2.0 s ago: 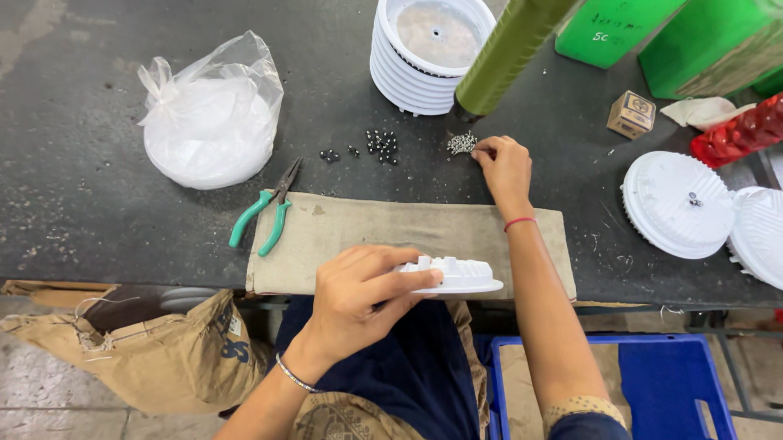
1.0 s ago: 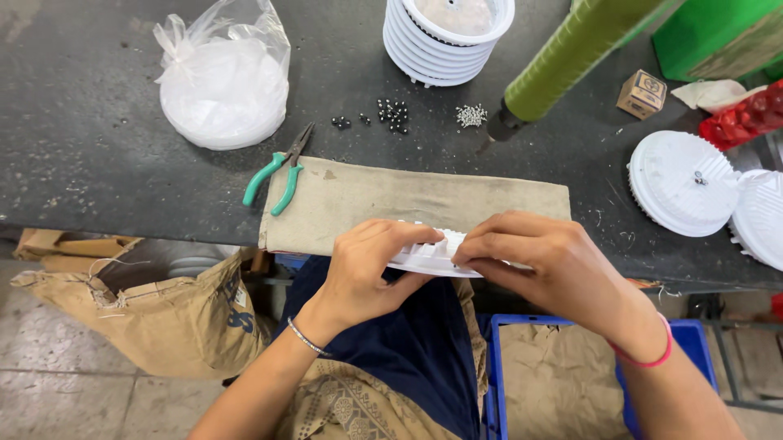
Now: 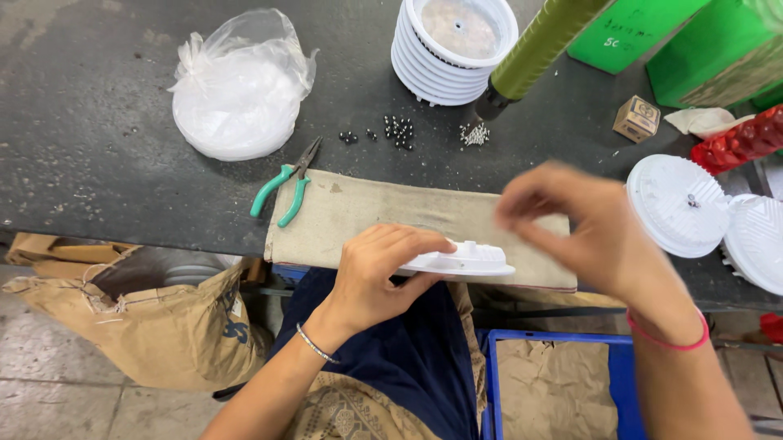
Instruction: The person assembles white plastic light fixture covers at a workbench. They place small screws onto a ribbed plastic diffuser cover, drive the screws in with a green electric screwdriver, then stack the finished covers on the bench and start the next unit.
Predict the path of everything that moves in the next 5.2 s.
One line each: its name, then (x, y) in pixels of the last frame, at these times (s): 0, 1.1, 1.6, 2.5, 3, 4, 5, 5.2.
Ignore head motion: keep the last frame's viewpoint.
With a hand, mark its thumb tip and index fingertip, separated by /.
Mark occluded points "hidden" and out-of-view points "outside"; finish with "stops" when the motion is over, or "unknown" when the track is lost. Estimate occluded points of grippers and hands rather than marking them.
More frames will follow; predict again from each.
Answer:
white round light fixture with diffuser: (455, 260) (455, 252) (457, 255) (445, 229) (449, 277) (459, 254) (469, 249) (470, 239)
green electric screwdriver: (538, 43) (704, 210) (695, 218) (658, 176) (669, 113) (478, 21) stops
left hand: (440, 273)/(443, 244) (445, 266)/(461, 246) (443, 270)/(460, 250) (447, 245)/(436, 208) (424, 287)/(434, 250) (442, 261)/(460, 236) (436, 260)/(462, 234) (436, 251)/(464, 224)
right hand: (510, 222)/(511, 197) (705, 181)/(648, 231) (678, 184)/(633, 231) (576, 150)/(582, 189) (584, 171)/(593, 142) (466, 267)/(470, 237) (514, 147)/(515, 136) (487, 123)/(486, 106)

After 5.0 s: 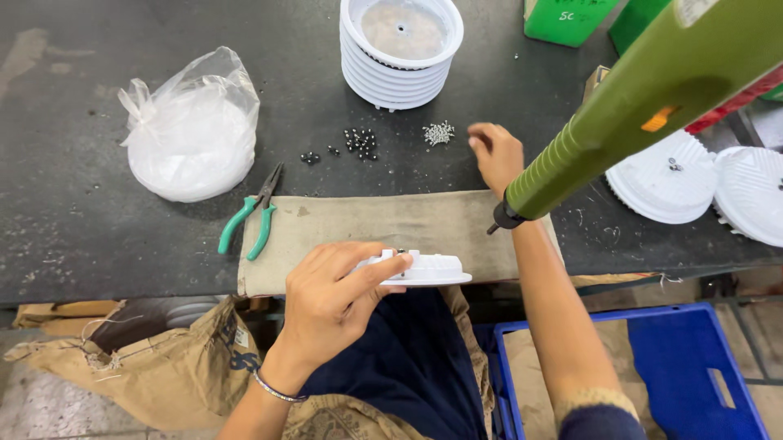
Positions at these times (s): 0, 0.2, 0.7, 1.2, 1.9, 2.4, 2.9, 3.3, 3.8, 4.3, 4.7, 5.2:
white round light fixture with diffuser: (416, 269) (416, 257) (409, 253) (418, 255) (413, 262) (412, 269) (409, 278) (394, 297) (384, 301) (394, 298) (400, 301) (404, 301)
green electric screwdriver: (636, 104) (636, 104) (636, 104) (636, 104) (636, 104) (636, 104) (636, 104) (636, 104) (636, 104) (615, 83) (621, 170) (631, 235)
pile of small silver screws: (438, 133) (438, 133) (427, 147) (431, 159) stops
left hand: (386, 285)/(403, 255) (385, 274)/(404, 244) (382, 273)/(400, 240) (386, 277)/(407, 242) (388, 280)/(406, 250) (387, 285)/(405, 255) (399, 297)/(394, 265) (393, 310)/(383, 278) (389, 312)/(373, 279) (387, 310)/(374, 278) (398, 312)/(385, 280) (397, 311)/(385, 273)
right hand: (477, 142)/(477, 131) (448, 121)/(443, 104) (427, 154)/(415, 134) (457, 131)/(443, 116) (465, 159)/(456, 150) (456, 166)/(453, 159) (469, 189)/(466, 182) (430, 308)/(409, 294) (430, 304)/(404, 293) (484, 114)/(523, 105) (596, 179)/(569, 200) (634, 244)/(575, 266)

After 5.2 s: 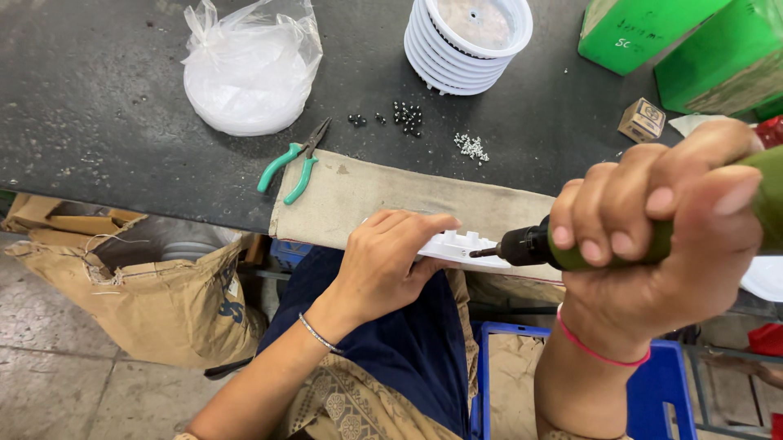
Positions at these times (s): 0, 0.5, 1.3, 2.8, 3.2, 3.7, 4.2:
white round light fixture with diffuser: (460, 251) (458, 250) (459, 249) (466, 250) (473, 235) (515, 247) (585, 154)
green electric screwdriver: (691, 220) (687, 213) (691, 210) (620, 105) (614, 82) stops
left hand: (447, 261)/(452, 221) (448, 260)/(453, 220) (451, 260)/(456, 218) (424, 255)/(454, 239) (444, 219)/(442, 195) (472, 218)/(466, 192) (430, 211)/(420, 175)
right hand: (744, 194)/(659, 225) (669, 178)/(630, 217) (653, 182)/(627, 212) (564, 136)/(572, 118) (561, 261)/(533, 238) (547, 283)/(533, 267) (591, 186)/(583, 179)

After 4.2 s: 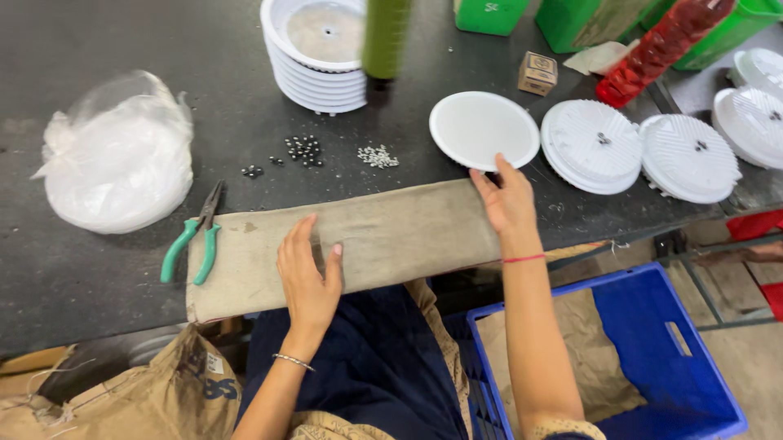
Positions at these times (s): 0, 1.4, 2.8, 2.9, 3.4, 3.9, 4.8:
white round light fixture with diffuser: (485, 131) (494, 117) stops
white ribbed round fixture housing: (324, 32) (178, 25) (357, 231) (353, 225) stops
green electric screwdriver: (387, 37) (387, 37) (387, 37) (387, 37) (408, 54) (436, 124) (440, 123)
left hand: (339, 247)/(313, 216) (105, 65)/(165, 71) (359, 289)/(302, 217) (362, 284)/(299, 219) (362, 278)/(298, 214) (360, 276)/(294, 213) (361, 278)/(283, 215)
right hand: (501, 159)/(494, 154) (481, 183)/(480, 176) (399, 215)/(397, 204) (399, 199)/(402, 183) (310, 36)/(333, 45) (357, 126)/(368, 143) (351, 133)/(360, 143)

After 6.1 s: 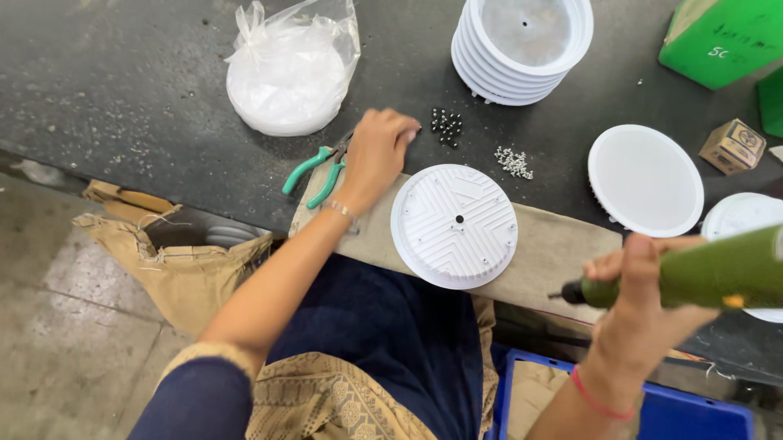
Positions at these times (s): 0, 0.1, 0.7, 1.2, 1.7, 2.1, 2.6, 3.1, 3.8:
green electric screwdriver: (697, 276) (707, 305) (712, 335) (702, 332) (694, 338) (700, 338) (696, 332) (670, 285) (603, 184)
small black cable clamp: hidden hidden hidden hidden hidden (464, 226) (461, 226) (458, 226) (447, 224)
left hand: (412, 136)/(416, 131) (423, 119)/(427, 116) (434, 101)/(437, 103) (415, 95)/(415, 95) (411, 98)/(415, 97) (451, 237)/(454, 228) (451, 239)/(459, 227) (420, 241)/(454, 222) (412, 250)/(443, 219)
right hand: (638, 238)/(648, 258) (650, 267)/(654, 291) (630, 297)/(639, 311) (617, 294)/(625, 310) (612, 303)/(619, 317) (609, 302)/(621, 317) (601, 291)/(612, 309) (574, 251)/(589, 260) (518, 158)/(524, 172)

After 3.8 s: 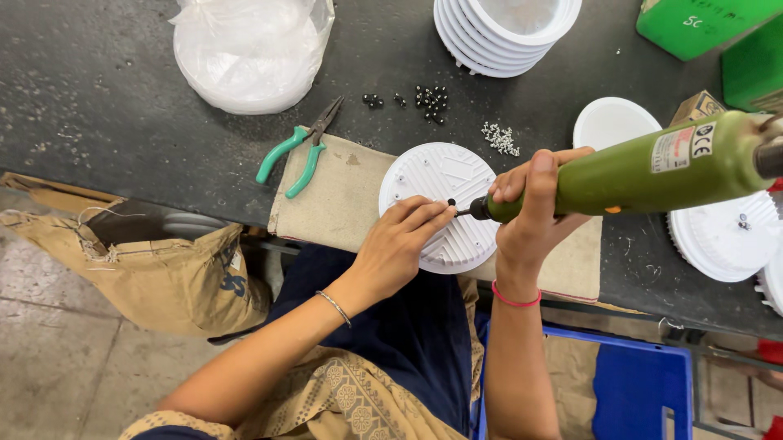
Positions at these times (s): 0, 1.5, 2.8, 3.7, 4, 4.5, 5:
white ribbed round fixture housing: (443, 208) (443, 206) (442, 208) (397, 228) (451, 247) (460, 215) (465, 209)
green electric screwdriver: (624, 177) (613, 170) (583, 149) (663, 83) stops
small black cable clamp: (455, 214) (450, 213) (446, 215) (418, 248) hidden hidden hidden
left hand: (418, 241)/(450, 209) (421, 237)/(444, 207) (418, 229)/(426, 172) (382, 290)/(387, 268) (383, 293)/(402, 285) (408, 223)/(418, 222) (318, 1)/outside
right hand: (547, 154)/(549, 166) (534, 149)/(536, 161) (505, 143)/(511, 156) (557, 210)/(530, 210) (558, 224)/(511, 213) (519, 230)/(524, 215) (535, 216)/(536, 208)

